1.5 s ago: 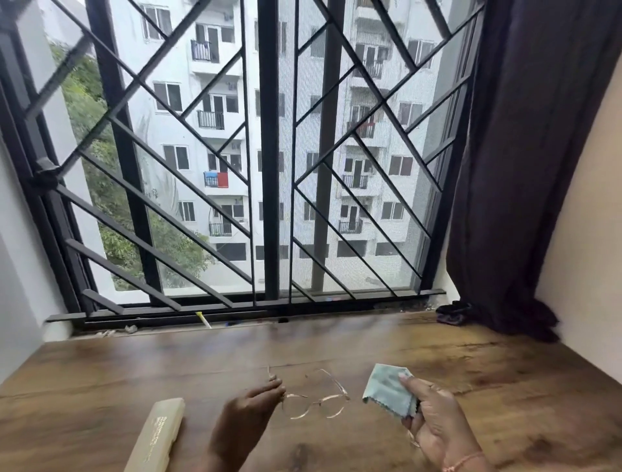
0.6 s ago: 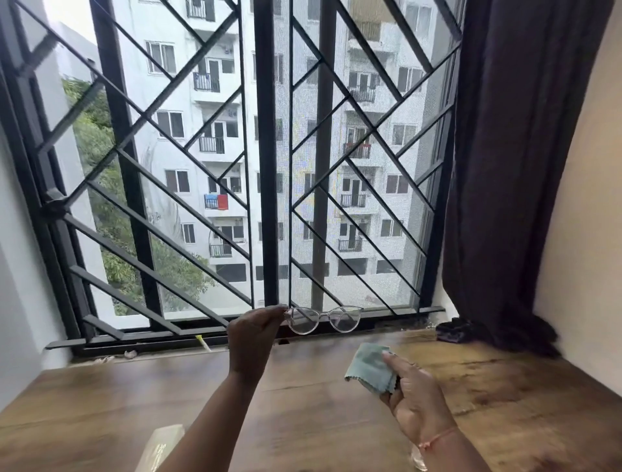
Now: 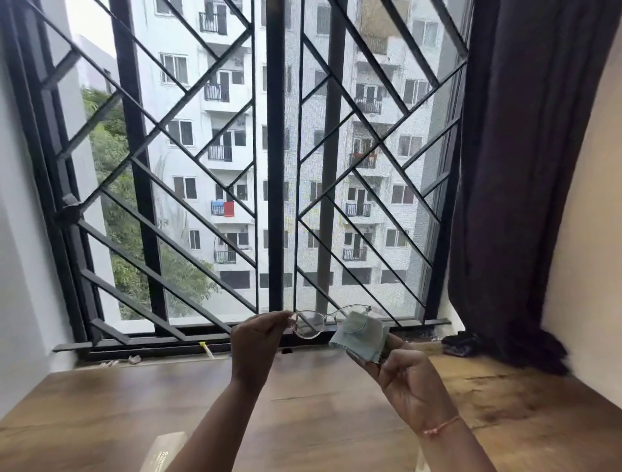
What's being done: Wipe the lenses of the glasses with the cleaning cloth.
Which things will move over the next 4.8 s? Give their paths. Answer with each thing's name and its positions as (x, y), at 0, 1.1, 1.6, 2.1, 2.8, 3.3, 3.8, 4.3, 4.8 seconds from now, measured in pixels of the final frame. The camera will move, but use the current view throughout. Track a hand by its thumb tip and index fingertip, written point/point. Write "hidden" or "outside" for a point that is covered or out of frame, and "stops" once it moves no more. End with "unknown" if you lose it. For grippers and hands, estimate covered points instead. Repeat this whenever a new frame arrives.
clear-framed glasses: (328, 317) (342, 339) (338, 341) (345, 344) (349, 351) (343, 350) (348, 344) (345, 338) (345, 337)
light green cleaning cloth: (360, 336) (373, 345) (368, 349) (373, 348) (377, 353) (368, 359) (350, 365) (334, 364) (333, 367)
left hand: (287, 321)/(289, 312) (305, 334)/(305, 319) (302, 335)/(305, 326) (306, 343)/(306, 328) (312, 352)/(313, 337) (308, 352)/(305, 337) (308, 348)/(309, 342) (303, 346)/(304, 336) (302, 342)/(305, 336)
right hand: (380, 373)/(359, 327) (358, 329)/(362, 336) (353, 355)/(353, 345) (376, 329)/(376, 341) (375, 327)/(375, 346) (372, 352)/(366, 348) (349, 364)/(350, 360) (354, 366)/(335, 355) (338, 401)/(327, 353)

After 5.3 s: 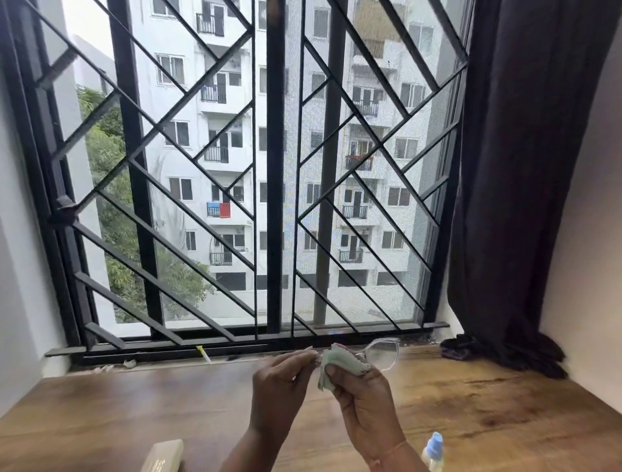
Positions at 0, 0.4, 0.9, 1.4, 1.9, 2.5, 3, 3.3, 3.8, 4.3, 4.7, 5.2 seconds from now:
clear-framed glasses: (363, 355) (357, 345) (358, 354) (356, 348) (358, 345) (355, 359) (359, 347) (360, 347) (341, 347) (340, 351) (338, 357) (335, 374)
light green cleaning cloth: (340, 364) (338, 362) (332, 368) (332, 366) (335, 362) (328, 374) (335, 365) (336, 366) (365, 381) (398, 342) (397, 350) (387, 355)
left hand: (317, 360)/(318, 356) (316, 357)/(314, 352) (312, 359)/(318, 352) (309, 355)/(312, 344) (310, 359)/(319, 354) (308, 359)/(313, 353) (312, 362)/(320, 357) (312, 362)/(318, 356) (300, 354)/(294, 339) (302, 359)/(296, 342) (296, 363)/(294, 347) (294, 376)/(299, 344)
right hand: (321, 379)/(328, 352) (337, 354)/(334, 352) (315, 368)/(334, 344) (320, 366)/(331, 344) (331, 358)/(340, 340) (313, 381)/(327, 353) (335, 362)/(335, 348) (340, 369)/(336, 352) (367, 406)/(375, 363) (393, 339)/(430, 288) (383, 345)/(416, 291) (367, 366)/(384, 291)

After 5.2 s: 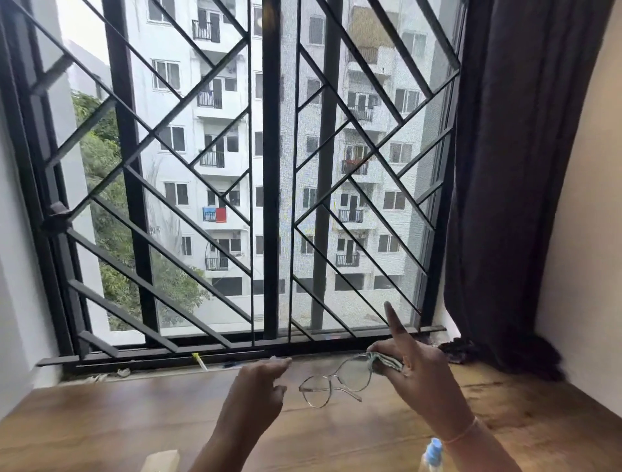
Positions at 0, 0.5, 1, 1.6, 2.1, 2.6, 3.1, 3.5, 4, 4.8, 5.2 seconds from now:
clear-framed glasses: (333, 381) (348, 368) (336, 348) (327, 334) (324, 334) (314, 328) (317, 335) (316, 341) (315, 354) (316, 355) (321, 353)
light green cleaning cloth: (385, 361) (367, 366) (365, 354) (393, 340) (399, 348) (391, 352) (365, 351) (368, 353) (401, 337) (415, 339) (419, 356)
left hand: (291, 383)/(296, 350) (364, 398)/(349, 346) (345, 370)/(331, 335) (321, 355)/(310, 312) (322, 352)/(308, 312) (303, 342)/(291, 309) (293, 337)/(292, 318) (294, 355)/(291, 320) (303, 363)/(297, 333) (313, 360)/(300, 328) (328, 363)/(309, 331)
right hand: (365, 372)/(381, 296) (355, 385)/(363, 308) (349, 370)/(365, 292) (372, 338)/(411, 281) (385, 341)/(432, 291) (381, 345)/(432, 316) (366, 348)/(395, 314) (371, 356)/(390, 307) (393, 336)/(418, 295) (408, 336)/(449, 295) (401, 359)/(423, 301)

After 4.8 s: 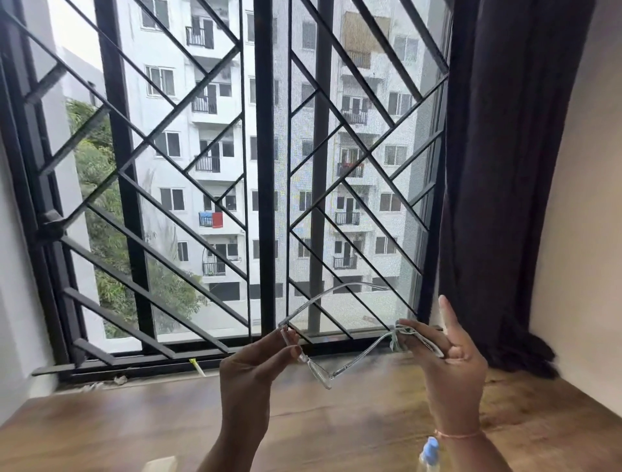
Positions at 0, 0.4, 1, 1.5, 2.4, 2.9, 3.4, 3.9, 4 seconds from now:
clear-framed glasses: (311, 356) (316, 354) (326, 347) (314, 333) (293, 367) (284, 376) (286, 376) (293, 376) (291, 374)
light green cleaning cloth: (408, 338) (412, 354) (389, 366) (374, 377) outside outside outside stops
left hand: (308, 360)/(295, 330) (323, 364)/(304, 332) (338, 365)/(319, 330) (334, 356)/(323, 331) (314, 386)/(312, 367) (311, 400)/(313, 378) (315, 398)/(315, 379) stops
right hand: (402, 335)/(440, 294) (396, 359)/(415, 300) (383, 382)/(385, 309) (369, 361)/(368, 339) outside/(384, 468) outside/(383, 457) outside/(371, 468) (342, 367)/(336, 389) (336, 369)/(336, 385)

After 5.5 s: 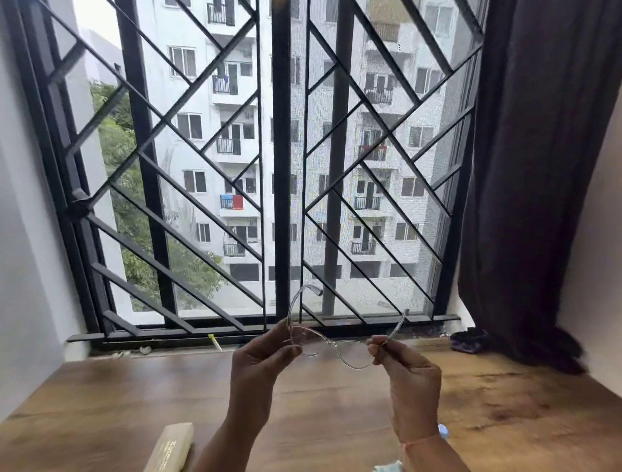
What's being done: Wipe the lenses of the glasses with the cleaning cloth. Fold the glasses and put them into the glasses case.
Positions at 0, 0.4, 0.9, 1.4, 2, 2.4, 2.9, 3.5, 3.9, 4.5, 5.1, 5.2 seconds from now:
clear-framed glasses: (333, 345) (332, 344) (330, 335) (327, 336) (330, 340) (331, 342) (331, 341) (330, 349) (313, 335) (316, 340) (324, 355) (323, 364)
left hand: (303, 356)/(294, 319) (291, 339)/(292, 326) (287, 332)/(289, 316) (288, 329)/(286, 316) (286, 327)/(294, 317) (296, 328)/(296, 334) (300, 334)/(301, 336) (323, 331)/(329, 325) (306, 332)/(310, 324) (310, 337)/(313, 328) (320, 360)/(321, 345) (316, 373)/(318, 360)
right hand: (369, 351)/(375, 342) (372, 344)/(375, 328) (370, 329)/(365, 314) (367, 338)/(359, 322) (368, 338)/(362, 329) (371, 339)/(364, 330) (373, 339)/(366, 330) (330, 340)/(325, 332) (363, 326)/(360, 303) (368, 340)/(357, 322) (370, 352)/(362, 339) (367, 365)/(360, 348)

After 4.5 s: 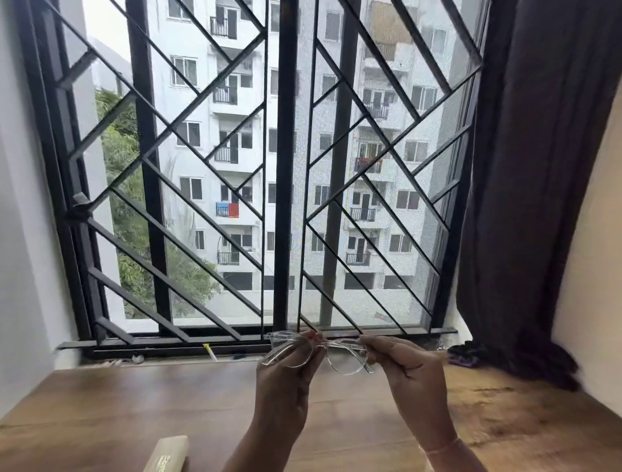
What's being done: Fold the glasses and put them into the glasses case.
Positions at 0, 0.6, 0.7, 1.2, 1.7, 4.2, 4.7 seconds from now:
clear-framed glasses: (321, 350) (327, 366) (327, 375) (314, 452) (316, 458) hidden outside
cream plastic glasses case: (167, 455) (167, 455) (167, 455) (167, 455) outside hidden (316, 464)
left hand: (315, 348)/(319, 338) (324, 371)/(326, 355) (320, 384)/(322, 371) (284, 462)/(286, 443) (207, 471)/outside unknown
right hand: (372, 352)/(363, 333) (373, 363)/(367, 350) (370, 377)/(364, 359) (364, 452)/(351, 423) (363, 459)/(352, 428) unknown

